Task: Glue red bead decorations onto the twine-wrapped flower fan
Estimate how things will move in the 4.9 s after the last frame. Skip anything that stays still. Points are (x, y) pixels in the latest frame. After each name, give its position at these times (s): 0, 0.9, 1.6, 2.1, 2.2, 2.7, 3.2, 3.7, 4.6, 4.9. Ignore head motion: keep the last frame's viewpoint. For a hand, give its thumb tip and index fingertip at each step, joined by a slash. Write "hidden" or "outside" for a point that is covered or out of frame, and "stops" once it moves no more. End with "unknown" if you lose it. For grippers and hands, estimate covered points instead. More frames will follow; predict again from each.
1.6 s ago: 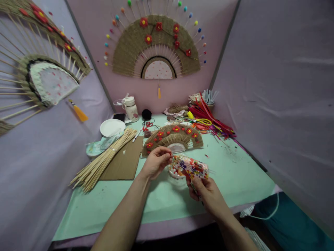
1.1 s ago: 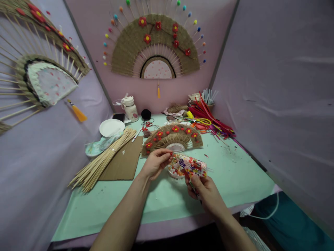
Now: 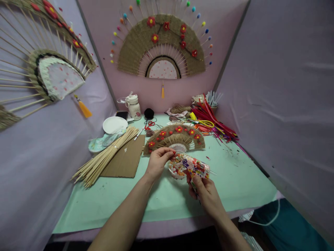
colorful patterned hot glue gun: (193, 169) (193, 168) (193, 168) (193, 167) (193, 168) (193, 168) (193, 168) (193, 169) (209, 169) (215, 169)
small red bead: (174, 153) (176, 154) (176, 154) (176, 154) (176, 154) (176, 154) (176, 154) (176, 154) (174, 146) (177, 137)
left hand: (175, 152)/(174, 152) (176, 154)/(176, 153) (176, 154)/(176, 153) (176, 154)/(176, 154) (176, 154)/(176, 154) (176, 154)/(176, 154) (176, 154)/(176, 154) (176, 154)/(176, 154) (173, 146)/(173, 144) (178, 137)/(175, 136)
right hand: (193, 173)/(190, 184) (193, 172)/(189, 182) (193, 172)/(188, 182) (193, 172)/(189, 182) (193, 172)/(189, 182) (193, 173)/(189, 182) (193, 173)/(189, 182) (193, 173)/(189, 183) (208, 174)/(197, 179) (215, 173)/(203, 175)

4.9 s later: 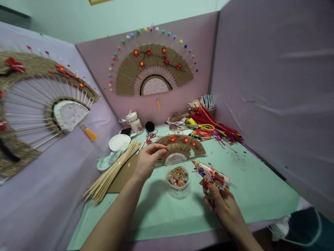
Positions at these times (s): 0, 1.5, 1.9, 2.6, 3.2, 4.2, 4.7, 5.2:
colorful patterned hot glue gun: (212, 177) (234, 172) stops
small red bead: (167, 149) hidden hidden hidden hidden hidden hidden (162, 131)
left hand: (166, 149)/(165, 148) (172, 172)/(175, 170) (173, 164)/(174, 164) (176, 163)/(176, 163) (176, 164)/(177, 164) (177, 164)/(178, 164) (174, 163)/(174, 163) (162, 133)/(160, 133)
right hand: (209, 182)/(201, 185) (188, 160)/(183, 159) (185, 163)/(180, 163) stops

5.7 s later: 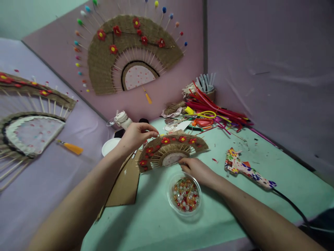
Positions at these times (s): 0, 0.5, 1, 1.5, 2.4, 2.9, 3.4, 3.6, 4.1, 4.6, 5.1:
left hand: (158, 134)/(157, 134) (158, 133)/(158, 134) (158, 133)/(158, 135) (159, 133)/(159, 135) (159, 133)/(159, 135) (158, 133)/(159, 135) (158, 133)/(159, 135) (159, 134)/(159, 134) (144, 142)/(144, 137) (177, 195)/(180, 196) (187, 193)/(188, 197)
right hand: (182, 166)/(178, 166) (182, 167)/(178, 166) (182, 166)/(179, 167) (183, 166)/(179, 166) (183, 166)/(178, 166) (183, 166)/(179, 166) (183, 166)/(179, 167) (183, 166)/(179, 166) (184, 165)/(179, 165) (187, 155)/(185, 154) (188, 157)/(184, 157)

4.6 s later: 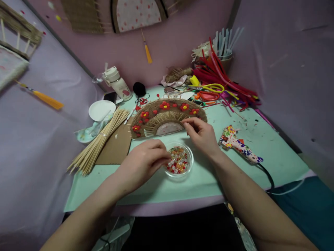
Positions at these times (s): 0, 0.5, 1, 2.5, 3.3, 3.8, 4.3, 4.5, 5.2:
colorful patterned hot glue gun: (236, 144) (236, 144) (236, 144) (218, 169) (168, 168) (168, 166) stops
left hand: (169, 159)/(172, 160) (177, 159)/(177, 163) (179, 161)/(180, 164) (146, 145)/(147, 140) (144, 148)/(147, 145) stops
right hand: (186, 125)/(182, 124) (185, 127)/(181, 126) (185, 126)/(180, 126) (213, 176)/(209, 172) (164, 179)/(169, 178) (165, 177)/(171, 180) stops

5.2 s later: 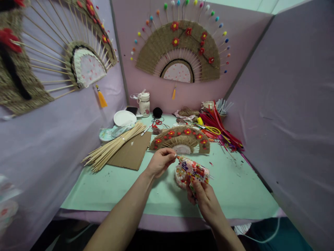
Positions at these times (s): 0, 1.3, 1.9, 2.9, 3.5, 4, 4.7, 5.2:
colorful patterned hot glue gun: (193, 172) (195, 174) (230, 171) (238, 176) stops
small white bead: (175, 155) (174, 156) (173, 140) (180, 121) stops
left hand: (177, 155)/(174, 155) (175, 153)/(171, 155) (175, 139)/(169, 141) (182, 121)/(178, 121) (182, 122)/(178, 122) (183, 122)/(178, 122) (184, 123)/(179, 122) (183, 121)/(178, 121)
right hand: (193, 178)/(189, 189) (195, 182)/(193, 196) (231, 174)/(231, 171) (209, 160)/(206, 152) (209, 161)/(206, 153) (209, 162)/(205, 154) stops

